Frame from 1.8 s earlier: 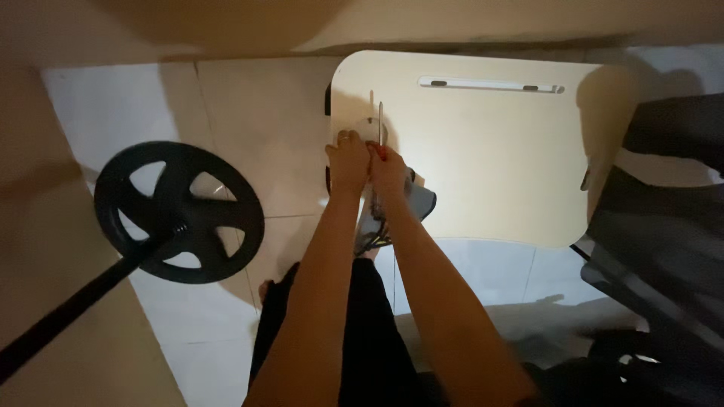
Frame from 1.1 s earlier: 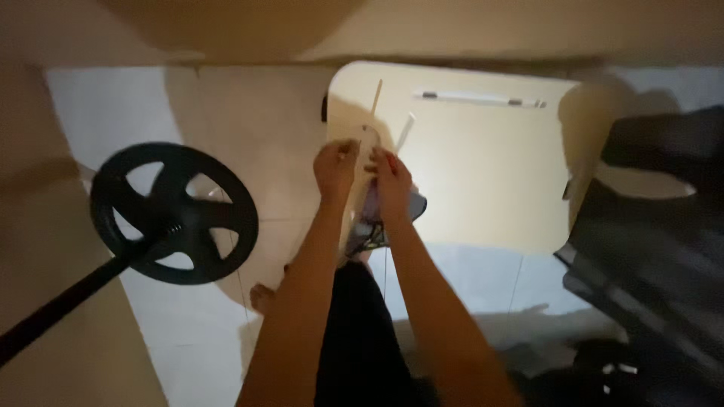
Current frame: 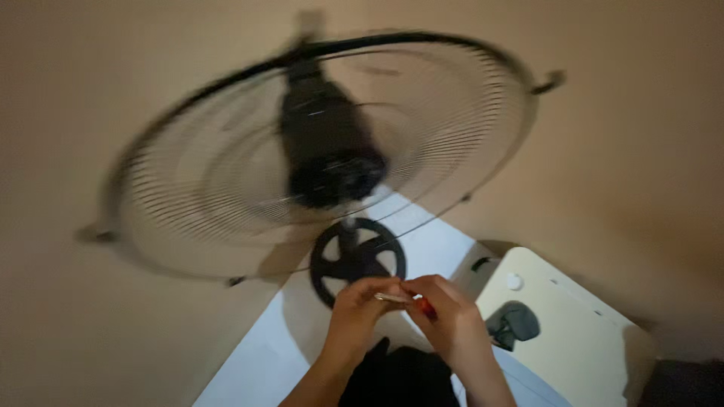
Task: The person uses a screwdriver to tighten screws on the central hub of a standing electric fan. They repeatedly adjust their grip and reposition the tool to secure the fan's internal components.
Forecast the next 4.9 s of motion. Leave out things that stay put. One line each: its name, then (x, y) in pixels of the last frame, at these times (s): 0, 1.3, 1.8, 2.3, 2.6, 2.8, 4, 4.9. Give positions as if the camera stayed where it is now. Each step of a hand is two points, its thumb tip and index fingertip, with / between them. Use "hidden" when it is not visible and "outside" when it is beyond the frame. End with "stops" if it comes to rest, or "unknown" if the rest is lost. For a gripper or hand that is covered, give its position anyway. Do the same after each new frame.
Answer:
screwdriver with red and purple handle: (428, 309) (366, 322) (358, 315) (343, 271) (339, 268) (336, 272) (331, 287) (329, 310)
small silver screw: hidden (330, 259) (332, 258) (313, 212) (313, 211) (309, 211) (315, 211) (304, 236)
left hand: (393, 290)/(400, 284) (323, 262)/(333, 259) (324, 258)/(335, 257) (308, 221)/(306, 229) (305, 219)/(301, 233) (302, 244)/(306, 247) (320, 302)/(348, 308) (301, 294)/(325, 307)
right hand: (408, 305)/(409, 287) (365, 333)/(361, 292) (360, 321)/(354, 284) (336, 277)/(336, 242) (332, 272)/(334, 238) (330, 277)/(331, 252) (316, 263)/(307, 261) (341, 337)/(344, 322)

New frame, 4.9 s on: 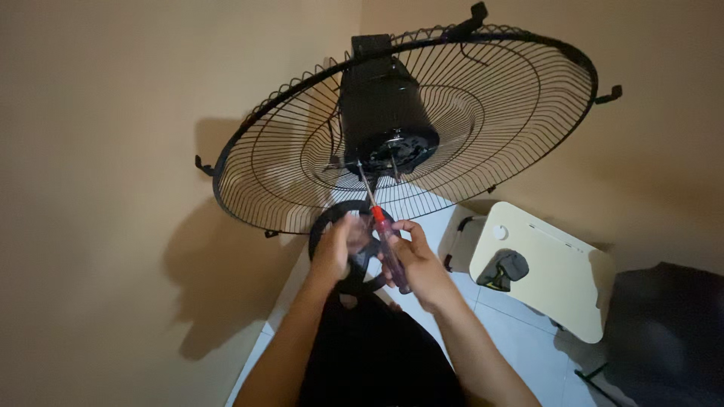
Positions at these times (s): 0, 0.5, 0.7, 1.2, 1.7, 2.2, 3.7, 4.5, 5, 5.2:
left hand: (354, 215)/(372, 229) (383, 197)/(399, 200) (376, 209)/(392, 199) (377, 206)/(400, 198) (375, 205)/(395, 195) (374, 195)/(381, 193) (374, 190)/(383, 191) (360, 183)/(371, 176) (348, 184)/(367, 172) (349, 186)/(370, 172)
right hand: (393, 241)/(393, 233) (396, 236)/(398, 230) (403, 227)/(393, 232) (398, 255)/(401, 231) (397, 248)/(403, 230) (389, 249)/(402, 234) (379, 248)/(394, 236) (383, 237)/(376, 223) (375, 239)/(384, 227) (381, 231)/(377, 226)

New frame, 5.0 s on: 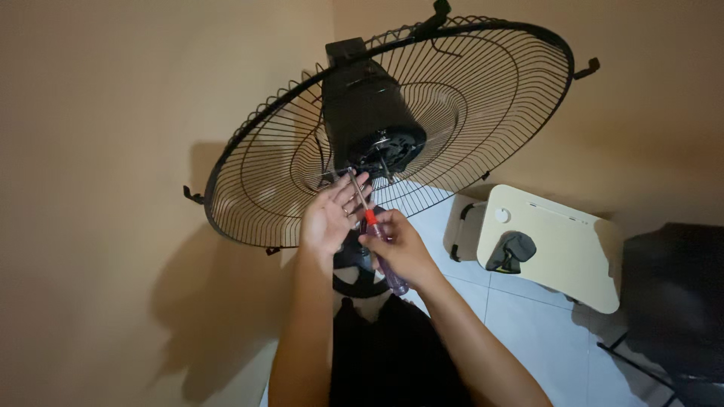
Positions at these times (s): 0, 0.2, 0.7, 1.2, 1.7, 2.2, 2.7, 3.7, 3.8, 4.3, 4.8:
screwdriver with red and purple handle: (373, 225) (373, 224) (374, 223) (427, 218) (500, 242) (493, 252) (497, 251) (517, 282) (510, 281) (446, 269) (436, 304)
left hand: (334, 186)/(353, 173) (335, 188)/(356, 174) (330, 183)/(348, 170) (391, 211)/(407, 198) (482, 240)/(490, 246) (478, 238)/(475, 237) (480, 233)/(473, 238) (491, 287)/(489, 289) (479, 285)/(480, 290) (401, 239)/(414, 243) (379, 242)/(391, 244)
right hand: (364, 238)/(374, 225) (370, 229)/(366, 225) (371, 228)/(369, 229) (412, 223)/(416, 224) (492, 235)/(488, 235) (486, 239)/(484, 245) (490, 247)/(493, 247) (497, 281)/(497, 281) (490, 282)/(490, 280) (435, 270)/(436, 242) (434, 313)/(423, 276)

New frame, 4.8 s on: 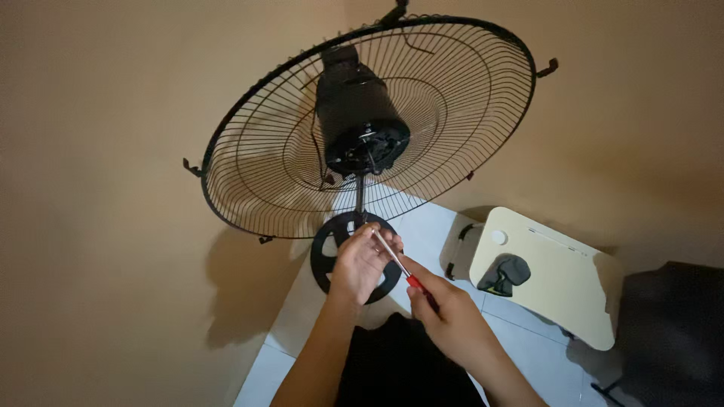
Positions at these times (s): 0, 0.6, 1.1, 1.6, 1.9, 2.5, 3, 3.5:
screwdriver with red and purple handle: (416, 286) (426, 290) (405, 245) (395, 220) (395, 216) (395, 215) (391, 209) (389, 205)
small silver screw: (373, 231) (381, 236) (379, 214) (379, 183) (379, 175) (375, 174) hidden hidden
left hand: (366, 230)/(377, 232) (379, 232)/(385, 234) (376, 208)/(383, 212) (372, 184)/(382, 186) (374, 179)/(387, 180) (373, 182)/(389, 178) (371, 181)/(382, 180) (379, 180)/(397, 172)
right hand: (414, 294)/(405, 260) (423, 298)/(414, 262) (401, 248)/(399, 224) (391, 226)/(394, 212) (390, 220)/(393, 209) (390, 217)/(393, 210) (392, 230)/(394, 207) (409, 236)/(398, 226)

